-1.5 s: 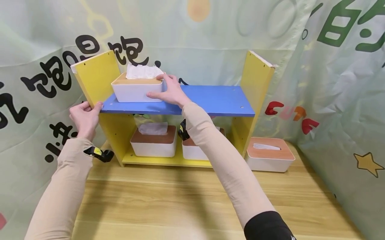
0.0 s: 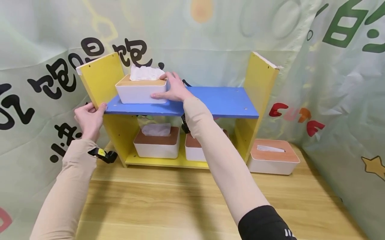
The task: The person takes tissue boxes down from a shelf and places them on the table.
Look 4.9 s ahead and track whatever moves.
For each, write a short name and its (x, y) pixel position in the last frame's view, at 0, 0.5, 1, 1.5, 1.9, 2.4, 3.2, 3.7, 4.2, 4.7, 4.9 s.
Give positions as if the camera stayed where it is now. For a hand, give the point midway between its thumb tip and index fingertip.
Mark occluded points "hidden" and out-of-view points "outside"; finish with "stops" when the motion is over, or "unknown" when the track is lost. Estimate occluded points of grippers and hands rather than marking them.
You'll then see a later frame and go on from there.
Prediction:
white tissue box with light wooden lid: (142, 88) (142, 89) (143, 89) (143, 89) (143, 89) (143, 90) (145, 91) (145, 92) (149, 97) stops
right hand: (158, 85) (159, 85) (162, 80) (165, 80) (163, 83) (162, 87) (163, 87) (164, 85) (169, 88) (170, 91) (173, 91)

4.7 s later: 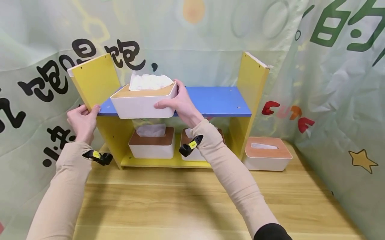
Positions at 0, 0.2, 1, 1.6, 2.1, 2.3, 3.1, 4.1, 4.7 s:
white tissue box with light wooden lid: (144, 99) (145, 99) (150, 101) (152, 105) (158, 112) (160, 118) (177, 144) (199, 161) (211, 167)
right hand: (164, 92) (167, 91) (173, 94) (178, 96) (186, 103) (188, 108) (201, 136) (219, 153) (230, 161)

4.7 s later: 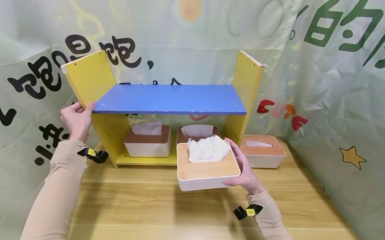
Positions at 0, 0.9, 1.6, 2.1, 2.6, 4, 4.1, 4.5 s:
white tissue box with light wooden lid: (208, 165) (221, 171) (229, 177) (239, 181) (245, 183) (262, 184) stops
right hand: (226, 159) (239, 167) (248, 174) (257, 178) (263, 179) (281, 182) stops

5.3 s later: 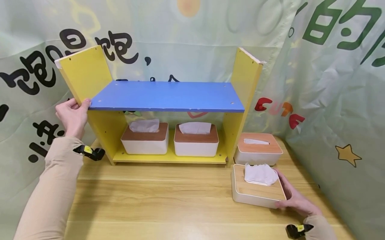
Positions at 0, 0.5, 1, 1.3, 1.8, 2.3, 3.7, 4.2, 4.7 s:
white tissue box with light wooden lid: (258, 185) (258, 185) (263, 182) (265, 182) stops
right hand: (278, 185) (274, 173) (280, 172) (281, 171) (282, 170) (282, 170) (281, 169) (283, 169) (284, 166)

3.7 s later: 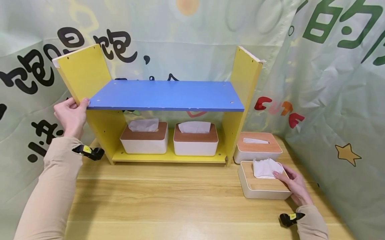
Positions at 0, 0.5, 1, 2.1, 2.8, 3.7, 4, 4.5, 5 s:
right hand: (281, 169) (282, 168) (283, 166) (279, 159) (268, 158) (247, 157) (241, 157) (231, 155) (226, 152)

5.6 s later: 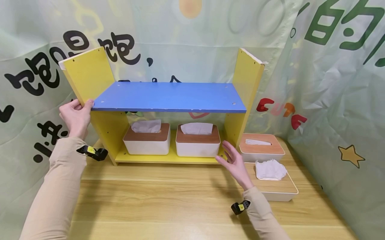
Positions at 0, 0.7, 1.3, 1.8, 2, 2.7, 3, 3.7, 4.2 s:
right hand: (224, 149) (220, 145) (218, 141) (216, 138) stops

